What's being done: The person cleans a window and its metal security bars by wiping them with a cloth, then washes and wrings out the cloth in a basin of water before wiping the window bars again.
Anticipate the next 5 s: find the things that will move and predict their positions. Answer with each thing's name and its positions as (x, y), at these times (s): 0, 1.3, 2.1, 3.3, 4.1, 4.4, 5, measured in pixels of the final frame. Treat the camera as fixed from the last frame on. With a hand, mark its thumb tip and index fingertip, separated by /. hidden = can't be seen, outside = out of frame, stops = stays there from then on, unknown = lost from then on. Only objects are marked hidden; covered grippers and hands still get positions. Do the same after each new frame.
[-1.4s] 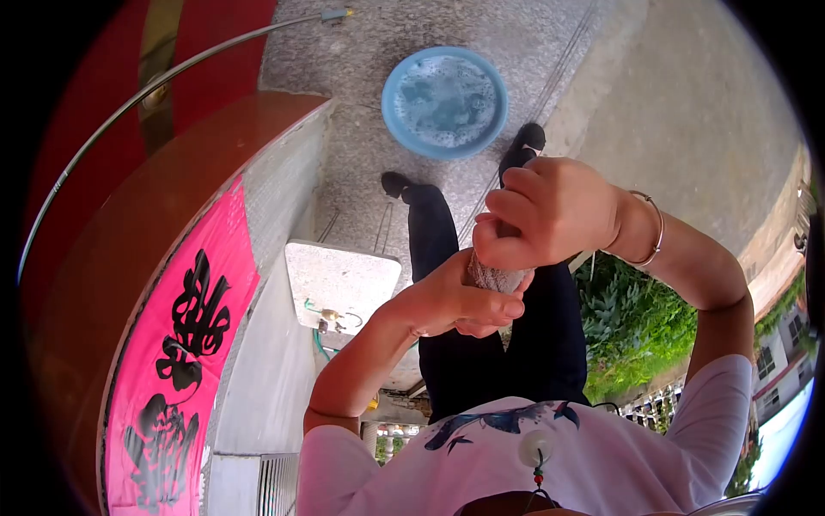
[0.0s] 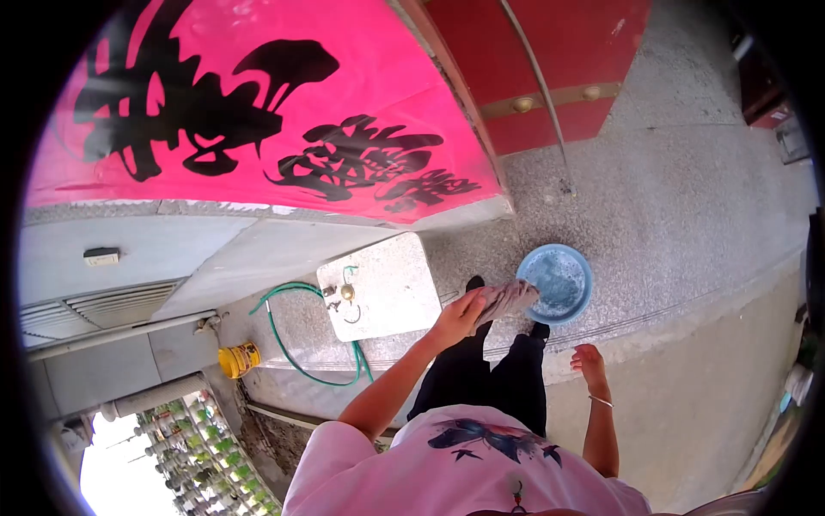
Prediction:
gray cleaning cloth: (507, 299) (242, 416) (182, 401) (146, 340) (122, 304) (125, 300) (113, 302)
left hand: (480, 302)/(485, 296) (246, 425)/(244, 419) (186, 416)/(188, 414) (146, 343)/(140, 343) (130, 320)/(132, 313) stops
right hand: (577, 350)/(576, 348) (266, 437)/(257, 425) (177, 389)/(180, 387) (142, 332)/(144, 336) (123, 312)/(120, 305) (128, 300)/(124, 296) (123, 308)/(120, 310)

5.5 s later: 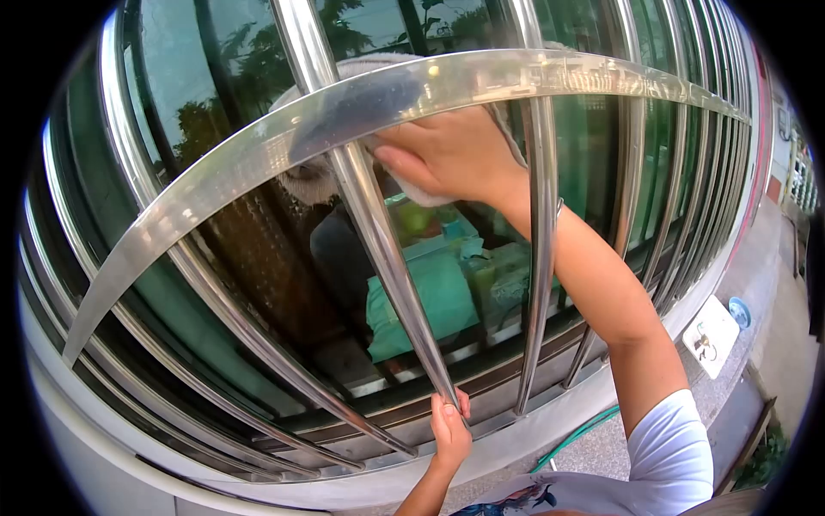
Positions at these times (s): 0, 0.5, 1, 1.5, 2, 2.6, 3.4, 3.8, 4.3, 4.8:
gray cleaning cloth: (380, 129) (542, 11) (607, 194) (571, 315) (610, 380) (360, 482) (411, 380) (317, 391) (302, 421) (228, 283)
left hand: (447, 402)/(460, 399) (448, 404)/(459, 397) (447, 402)/(459, 395) (448, 401)/(460, 393) (483, 441)/(463, 416) (353, 492)/(341, 477) (401, 389)/(411, 375) (344, 389)/(332, 391) (306, 410)/(295, 421) (268, 284)/(241, 274)
right hand: (389, 149)/(364, 114) outside (581, 178)/(583, 179) (561, 308)/(569, 309) (613, 387)/(619, 355) (565, 347)/(556, 372) (541, 346)/(538, 366) (536, 325)/(535, 351) (520, 328)/(526, 353) (520, 330)/(526, 353)

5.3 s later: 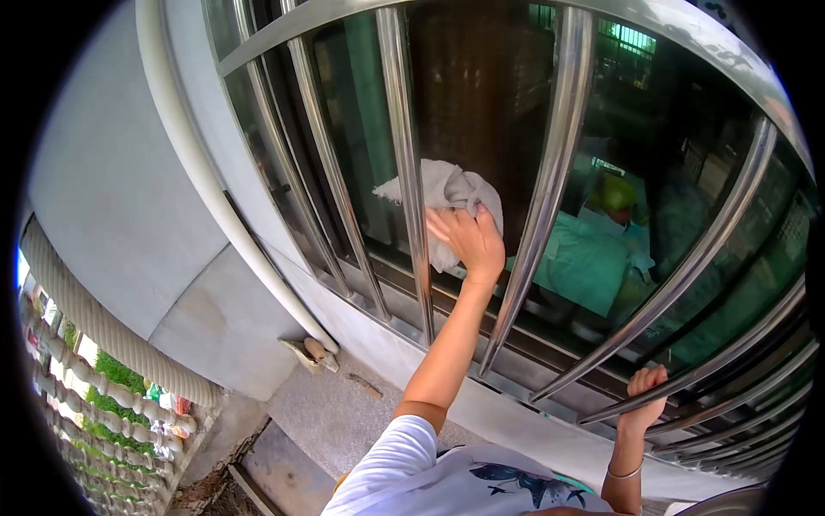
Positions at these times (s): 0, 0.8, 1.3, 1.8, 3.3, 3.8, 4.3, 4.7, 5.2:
gray cleaning cloth: (446, 197) (386, 130) (474, 340) (330, 239) (355, 307) (351, 304) (366, 271) (382, 284) (381, 315)
left hand: (484, 205)/(467, 202) (394, 116)/(377, 125) (443, 327)/(457, 318) (329, 242)/(339, 233) (344, 290)/(358, 294) (341, 303)/(333, 288) (379, 266)/(380, 263) (383, 269)/(383, 262) (378, 313)/(376, 295)
right hand: (665, 368)/(650, 390) (665, 367)/(652, 389) (665, 365)/(655, 387) (680, 384)/(668, 390) (675, 393)/(677, 380) (637, 412)/(622, 425) (649, 405)/(637, 402) (654, 408)/(650, 398) (643, 411)/(627, 420)

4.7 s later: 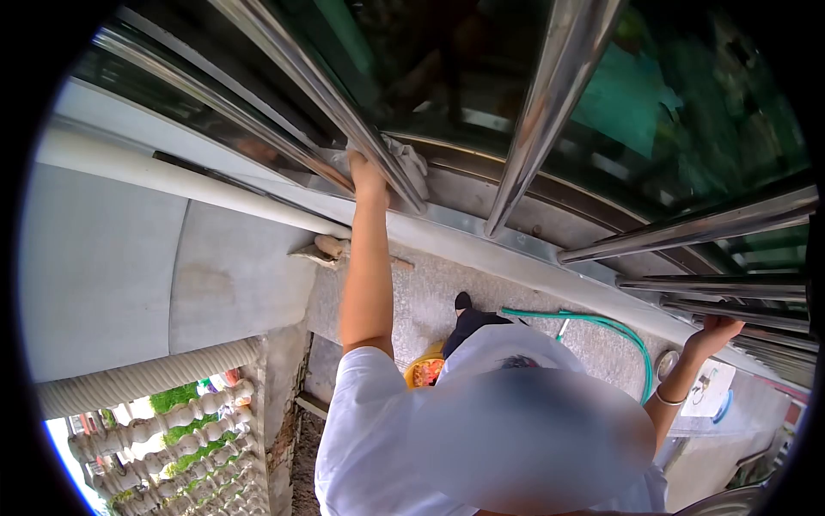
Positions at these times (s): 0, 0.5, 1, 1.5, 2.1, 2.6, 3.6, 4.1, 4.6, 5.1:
gray cleaning cloth: (397, 165) (424, 224) (523, 184) (508, 195) (518, 276) (610, 279) (601, 262) (646, 352) (646, 295) (621, 282)
left hand: (392, 146)/(387, 135) (419, 223)/(405, 195) (520, 184)/(525, 169) (504, 191)/(510, 181) (511, 271)/(511, 250) (506, 238)/(490, 208) (508, 237)/(510, 226) (516, 236)/(514, 228) (526, 293)/(530, 273) (616, 289)/(614, 264)
right hand: (740, 313)/(735, 297) (731, 315)/(717, 322) (731, 316)/(713, 325) (731, 317)/(715, 319) (617, 342)/(620, 324) (624, 294)/(633, 266) (616, 302)/(619, 274) (681, 357)/(677, 334) (642, 312)/(662, 287) (681, 342)/(683, 329)

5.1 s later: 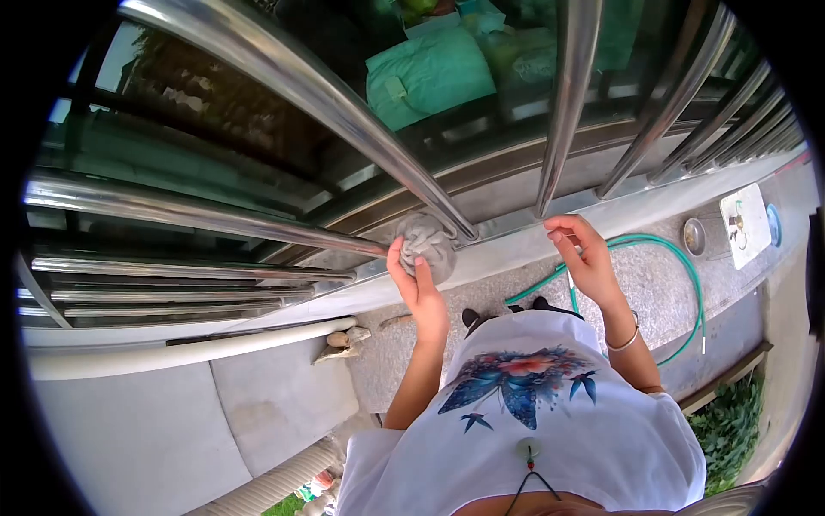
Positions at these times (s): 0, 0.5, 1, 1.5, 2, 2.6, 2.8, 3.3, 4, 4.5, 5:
gray cleaning cloth: (427, 245) (445, 198) (433, 192) (513, 200) (529, 187) (596, 142) (629, 120) (538, 170) (534, 182) (698, 304) (676, 227)
left hand: (422, 256)/(409, 238) (433, 205)/(417, 194) (429, 207)/(423, 189) (492, 172)/(512, 172) (449, 211)/(451, 202) (499, 232)/(503, 230) (492, 251)/(497, 249) (456, 235)/(462, 237) (462, 239)/(468, 240) (474, 244)/(480, 243) (545, 240)/(549, 238)
right hand: (554, 239)/(547, 225) (571, 216)/(567, 202) (570, 219)/(565, 203) (559, 205)/(553, 186) (569, 186)/(566, 173) (561, 154)/(582, 132) (601, 121)/(639, 117) (538, 172)/(539, 156) (554, 171)/(549, 156) (684, 285)/(681, 271) (694, 231)/(683, 206)

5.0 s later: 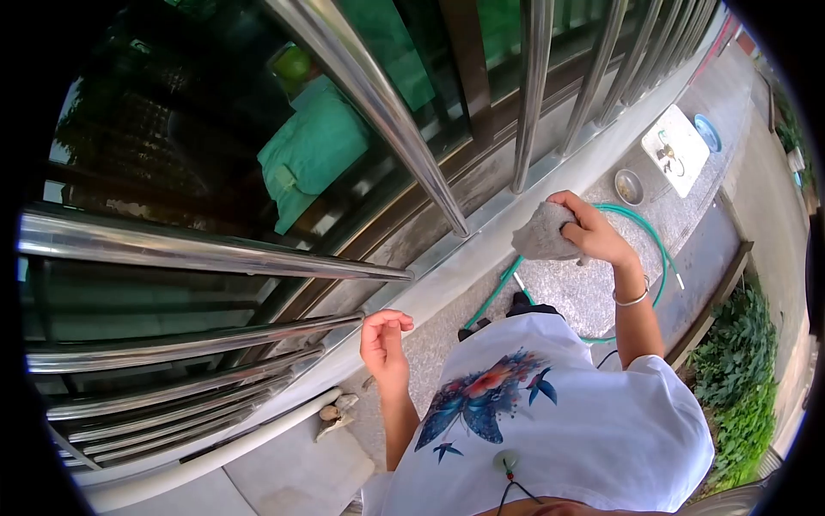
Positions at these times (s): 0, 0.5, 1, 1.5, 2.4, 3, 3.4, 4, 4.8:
gray cleaning cloth: (547, 233) (546, 170) (519, 113) (522, 134) (514, 158) (506, 223) (451, 178) (462, 176) (470, 173)
left hand: (392, 319)/(396, 316) (422, 304)/(425, 300) (451, 302)/(456, 297) (479, 269)/(482, 265) (463, 284)/(466, 279) (496, 262)/(484, 230) (355, 262)/(288, 280) (346, 244)/(326, 241) (349, 245)/(331, 243)
right hand: (570, 228)/(550, 206) (551, 160)/(547, 138) (515, 118)/(514, 100) (525, 121)/(515, 109) (556, 140)/(548, 118) (510, 253)/(503, 203) (463, 196)/(458, 153) (469, 201)/(446, 158) (462, 187)/(453, 144)

